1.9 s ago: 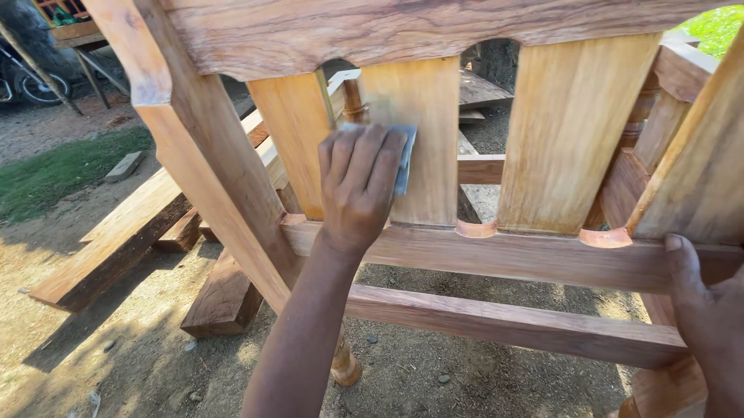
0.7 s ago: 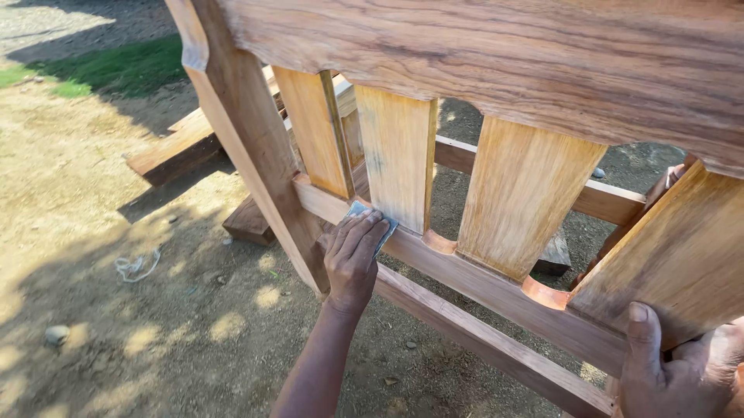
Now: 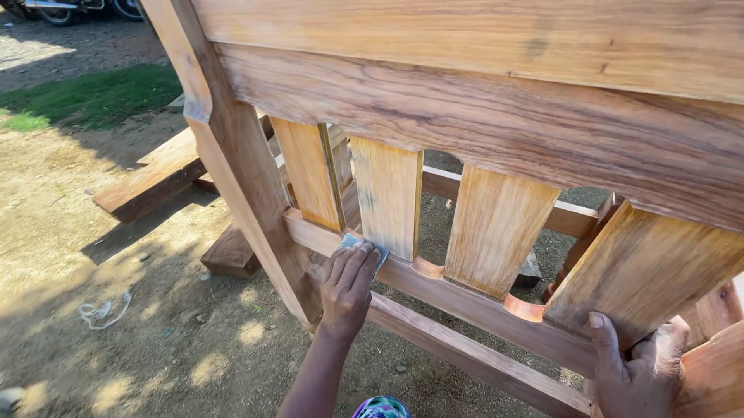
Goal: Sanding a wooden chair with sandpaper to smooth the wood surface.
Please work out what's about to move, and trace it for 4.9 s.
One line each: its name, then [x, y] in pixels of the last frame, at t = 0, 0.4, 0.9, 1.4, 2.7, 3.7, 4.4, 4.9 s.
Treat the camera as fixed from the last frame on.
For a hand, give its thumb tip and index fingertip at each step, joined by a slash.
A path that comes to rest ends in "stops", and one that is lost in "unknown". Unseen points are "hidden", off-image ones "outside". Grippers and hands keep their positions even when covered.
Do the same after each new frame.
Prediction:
folded grey-blue sandpaper: [363, 251] [350, 246] [446, 218] [458, 213] [449, 204] [437, 231] [476, 205] [501, 269]
left hand: [370, 264]/[374, 249] [362, 263]/[365, 248] [461, 224]/[471, 208] [478, 222]/[487, 200] [470, 207]/[476, 187] [456, 242]/[460, 216] [498, 216]/[512, 193] [518, 278]/[537, 265]
right hand: [600, 319]/[646, 311] [588, 320]/[639, 305] [586, 318]/[624, 308] [589, 321]/[637, 324] [590, 323]/[644, 322] [591, 322]/[646, 323] [593, 320]/[648, 319] [591, 324]/[651, 313]

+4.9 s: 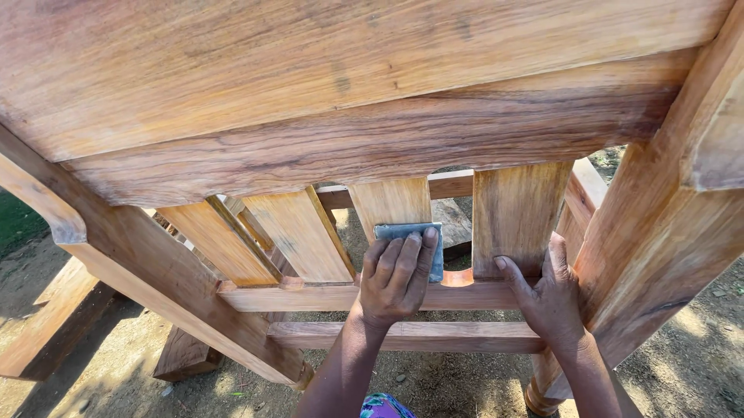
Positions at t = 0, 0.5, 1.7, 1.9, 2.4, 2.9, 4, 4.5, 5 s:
folded grey-blue sandpaper: [410, 248] [403, 224] [401, 210] [398, 237] [412, 274] [409, 240] [386, 209] [387, 212] [379, 210]
left hand: [428, 250]/[433, 234] [421, 226]/[425, 209] [421, 211]/[425, 191] [417, 239]/[419, 221] [424, 285]/[431, 262] [426, 247]/[431, 223] [406, 210]/[407, 187] [409, 205]/[405, 191] [403, 203]/[397, 188]

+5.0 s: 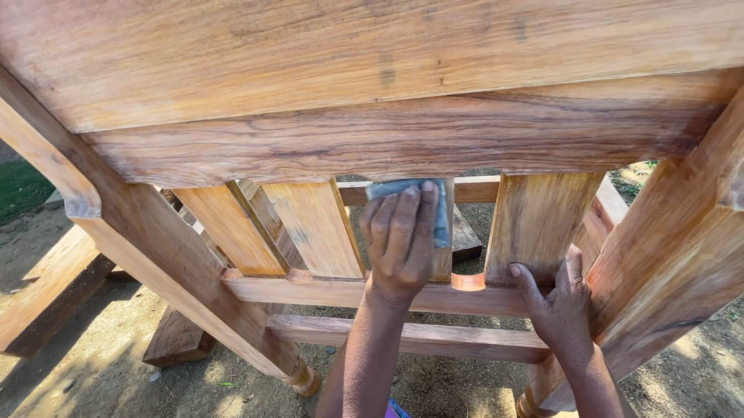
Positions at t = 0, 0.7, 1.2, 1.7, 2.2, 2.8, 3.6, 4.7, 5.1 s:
folded grey-blue sandpaper: [410, 208] [441, 203] [445, 206] [415, 266] [399, 251] [389, 277] [388, 263] [389, 236] [392, 262]
left hand: [435, 203]/[433, 187] [467, 198]/[466, 179] [468, 200]/[470, 179] [432, 268]/[434, 252] [417, 249]/[419, 237] [400, 276]/[402, 261] [398, 265]/[398, 246] [390, 243]/[384, 220] [394, 266]/[386, 244]

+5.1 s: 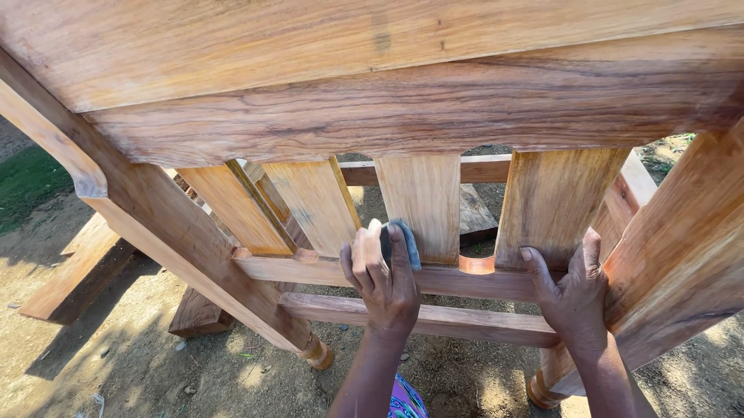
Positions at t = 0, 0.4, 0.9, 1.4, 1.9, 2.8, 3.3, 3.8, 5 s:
folded grey-blue sandpaper: [396, 244] [406, 265] [399, 231] [392, 212] [388, 226] [441, 214] [439, 188] [431, 230] [421, 272]
left hand: [399, 247]/[390, 225] [409, 264]/[405, 242] [398, 237]/[395, 212] [393, 219]/[388, 194] [385, 227]/[377, 200] [442, 215]/[449, 193] [442, 188]/[452, 168] [427, 230]/[439, 207] [421, 287]/[425, 262]
right hand: [526, 252]/[572, 232] [527, 252]/[575, 229] [528, 250]/[574, 230] [529, 253]/[573, 227] [526, 252]/[574, 226] [530, 251]/[579, 224] [528, 254]/[581, 218] [530, 255]/[580, 218] [438, 323]/[454, 286]

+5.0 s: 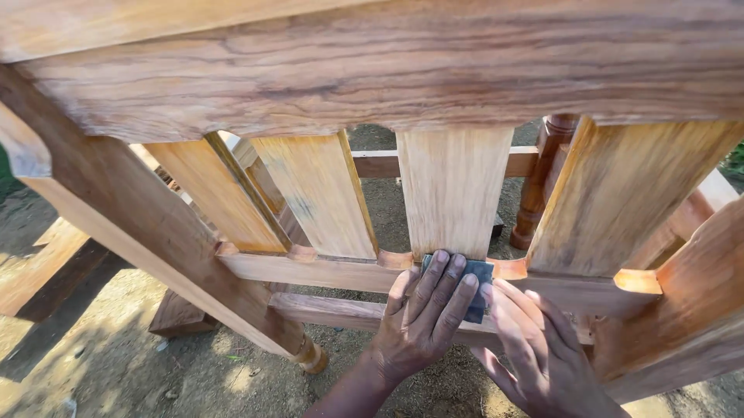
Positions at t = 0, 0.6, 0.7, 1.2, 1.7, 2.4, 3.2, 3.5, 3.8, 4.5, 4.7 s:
folded grey-blue sandpaper: [460, 286] [454, 296] [455, 299] [448, 239] [437, 299] [450, 296] [475, 317] [486, 309] [505, 299] [508, 285] [522, 310]
left hand: [459, 304]/[469, 274] [327, 265]/[285, 237] [337, 259]/[287, 227] [362, 267]/[306, 228] [363, 266]/[301, 227] [364, 267]/[299, 232] [459, 322]/[475, 292] [470, 310]/[482, 292] [473, 303]/[491, 291] [483, 282]/[487, 285] [500, 304]/[503, 313]
right hand: [477, 348]/[509, 306] [470, 310]/[460, 279] [471, 314]/[460, 280] [445, 224]/[445, 210] [448, 299]/[432, 280] [457, 302]/[440, 284] [487, 316]/[503, 289] [553, 337]/[608, 327] [618, 343]/[664, 330] [582, 323]/[702, 297] [582, 322]/[699, 295]

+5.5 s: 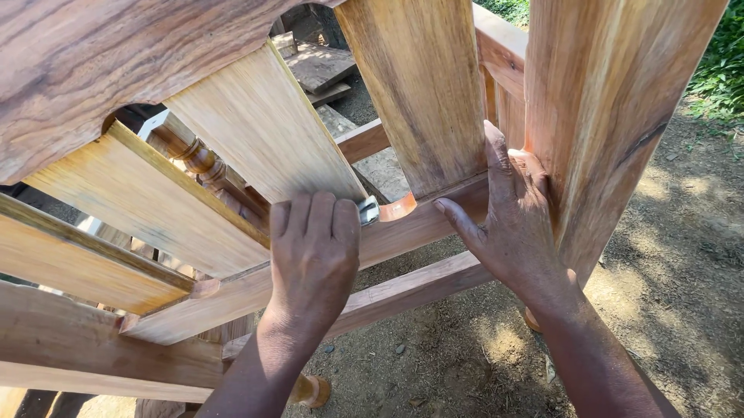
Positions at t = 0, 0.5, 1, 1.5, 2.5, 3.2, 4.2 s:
folded grey-blue sandpaper: [363, 211] [356, 190] [385, 213] [379, 208] [359, 217] [342, 231] [317, 240]
left hand: [342, 215]/[346, 213] [330, 202]/[336, 203] [363, 213]/[366, 224] [355, 208]/[360, 217] [341, 220]/[340, 229] [327, 247]/[327, 229] [300, 251]/[299, 246]

